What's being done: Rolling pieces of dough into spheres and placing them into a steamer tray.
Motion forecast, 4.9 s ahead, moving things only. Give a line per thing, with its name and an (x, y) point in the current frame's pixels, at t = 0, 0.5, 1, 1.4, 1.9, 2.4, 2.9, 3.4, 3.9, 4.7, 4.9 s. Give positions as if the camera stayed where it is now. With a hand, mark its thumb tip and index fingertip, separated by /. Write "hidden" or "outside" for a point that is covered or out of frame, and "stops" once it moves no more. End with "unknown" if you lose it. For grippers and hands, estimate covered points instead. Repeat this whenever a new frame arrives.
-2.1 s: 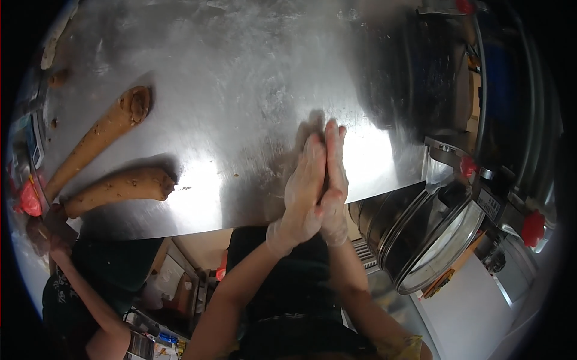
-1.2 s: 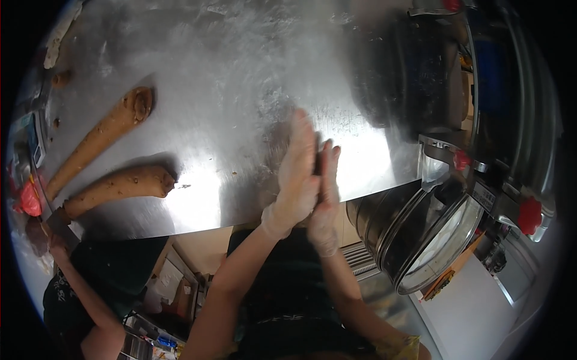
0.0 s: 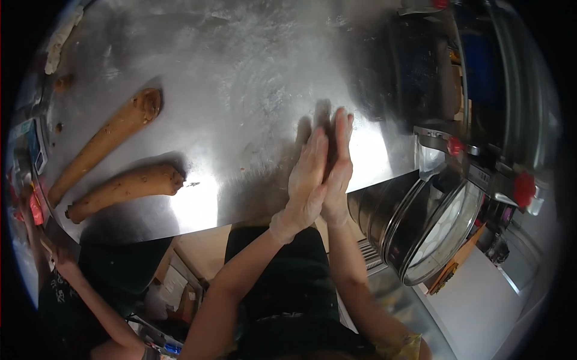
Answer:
brown dough ball: (328, 166) (319, 168) (451, 215) (432, 188) (439, 185) hidden hidden hidden hidden hidden hidden
brown dough piece: (64, 84) (64, 84) (64, 84) (64, 84) (64, 84) (64, 84) (64, 84) (76, 83) (247, 104) (305, 148) (308, 144)
brown dough piece: hidden hidden hidden hidden hidden (46, 105) (46, 105) (63, 89) (220, 81) (215, 88) (215, 88)
left hand: (327, 189)/(321, 136) (272, 160)/(275, 142) (254, 152)/(258, 135) (239, 152)/(246, 131) (241, 155)/(241, 137) (274, 166)/(267, 138) (114, 52)/(86, 46) (92, 77)/(79, 76) (254, 102)/(234, 82) (294, 160)/(291, 140) (324, 187)/(331, 166)
right hand: (342, 157)/(344, 118) (313, 179)/(319, 153) (437, 217)/(458, 207) (424, 189)/(437, 184) (445, 200)/(455, 196) (305, 107)/(308, 100) (318, 111)/(314, 99) (309, 109)/(305, 99) (314, 115)/(313, 105) (313, 108)/(318, 101) (307, 100)/(314, 102)

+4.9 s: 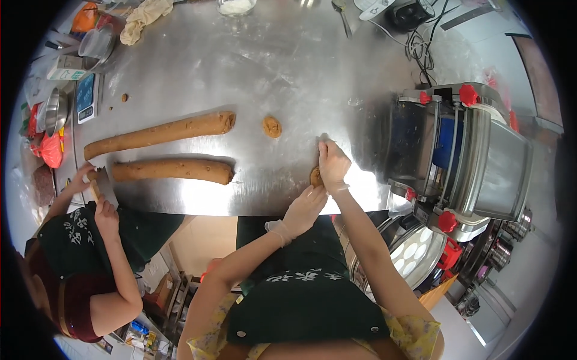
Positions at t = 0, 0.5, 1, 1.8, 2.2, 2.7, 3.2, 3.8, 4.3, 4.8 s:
brown dough piece: (316, 177) (307, 180) (321, 181) (321, 182) (320, 180) (318, 181) (318, 176) (326, 177) (326, 178) (326, 184)
left hand: (320, 208)/(327, 195) (304, 181)/(306, 172) (320, 191)/(322, 186) (313, 186)/(321, 168) (321, 194)/(321, 183) (321, 187)/(319, 175) (319, 186)/(318, 179) (321, 189)/(323, 185) (320, 195)/(322, 190) (317, 198)/(321, 191)
right hand: (322, 148)/(326, 150) (310, 147)/(314, 148) (326, 157)/(328, 156) (331, 160)/(334, 156) (340, 175)/(336, 174) (314, 142)/(322, 153) (321, 145)/(327, 158) (336, 158)/(337, 164) (333, 161)/(336, 163) (338, 167)/(341, 165)

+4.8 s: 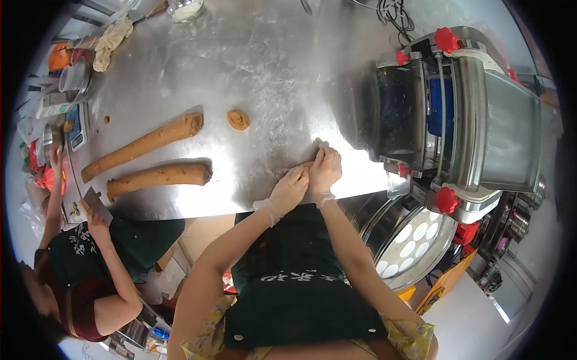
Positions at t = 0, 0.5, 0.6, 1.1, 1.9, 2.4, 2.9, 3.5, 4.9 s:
brown dough piece: (308, 168) (314, 170) (308, 169) (309, 167) (302, 165) (311, 164) (317, 163) (320, 165) (315, 175)
left hand: (304, 184)/(307, 176) (306, 176)/(314, 167) (303, 179)/(313, 168) (311, 188)/(310, 173) (312, 172)/(306, 162) (313, 174)/(313, 165) (313, 167)/(311, 159) (319, 173)/(320, 161) (313, 187)/(321, 171)
right hand: (320, 148)/(323, 145) (327, 156)/(328, 154) (320, 157)/(325, 153) (331, 161)/(327, 157) (297, 141)/(306, 149) (314, 135)/(316, 142) (329, 138)/(331, 144) (334, 143)/(333, 149) (333, 157)/(331, 161)

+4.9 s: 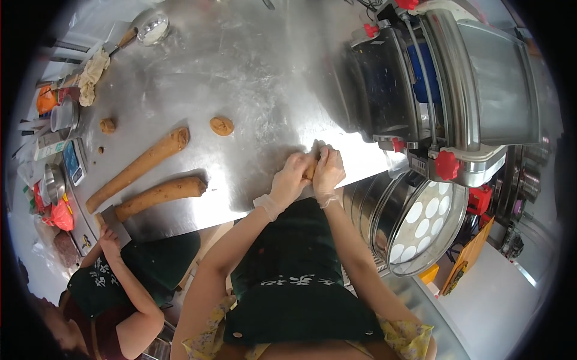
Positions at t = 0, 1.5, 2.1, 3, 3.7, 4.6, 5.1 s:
brown dough piece: (310, 168) hidden (296, 165) (296, 167) (304, 164) (305, 165) (298, 171)
left hand: (310, 181)/(316, 163) (314, 178)/(315, 160) (316, 177)/(298, 141) (315, 175)/(310, 139) (313, 165)/(301, 129) (304, 154)/(299, 120) (311, 172)/(309, 132)
right hand: (325, 147)/(325, 152) (343, 159)/(335, 159) (306, 144)/(272, 144) (309, 140)/(275, 145) (323, 137)/(295, 131) (314, 132)/(289, 127) (299, 141)/(275, 143)

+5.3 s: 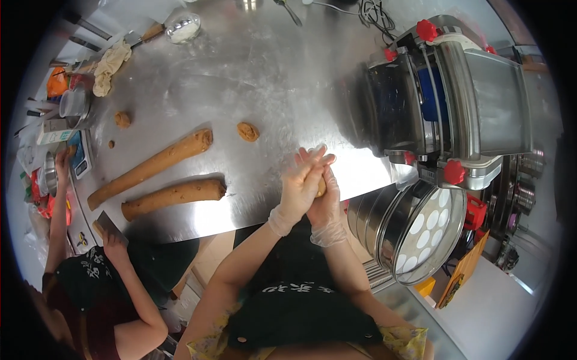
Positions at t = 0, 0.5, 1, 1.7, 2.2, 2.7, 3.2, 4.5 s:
brown dough piece: (320, 187) (327, 198) (324, 187) (314, 176) (318, 173) (316, 175) stops
left hand: (320, 171)/(324, 148) (328, 190)/(333, 167) (313, 187)/(287, 164) (309, 198)/(303, 160) (319, 180)/(316, 143) (309, 195)/(306, 158) (318, 180)/(309, 142) (311, 184)/(298, 143)
right hand: (334, 163)/(312, 151) (337, 177)/(314, 172) (319, 178)/(326, 161) (337, 176)/(333, 152) (333, 173)/(331, 148) (332, 168)/(334, 142) (325, 176)/(320, 152) (327, 183)/(326, 152)

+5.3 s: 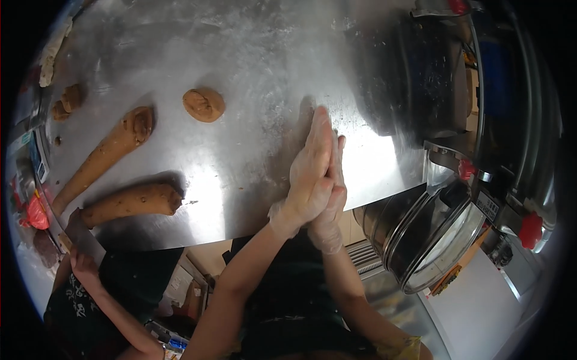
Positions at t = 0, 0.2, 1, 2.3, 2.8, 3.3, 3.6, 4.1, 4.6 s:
brown dough piece: (325, 182) (316, 183) (322, 177) (416, 231) (413, 225) (426, 232) hidden hidden hidden
brown dough piece: (204, 103) (204, 103) (204, 103) (204, 103) (204, 103) (204, 103) (200, 102) (300, 168) (292, 173)
left hand: (328, 183)/(320, 113) (313, 201)/(297, 137) (327, 170)/(314, 110) (259, 142)/(260, 122) (262, 139)/(264, 119) (275, 141)/(262, 123) (214, 107)/(174, 86) (303, 178)/(304, 148) (263, 176)/(248, 150)
right hand: (342, 198)/(335, 139) (358, 181)/(347, 125) unknown

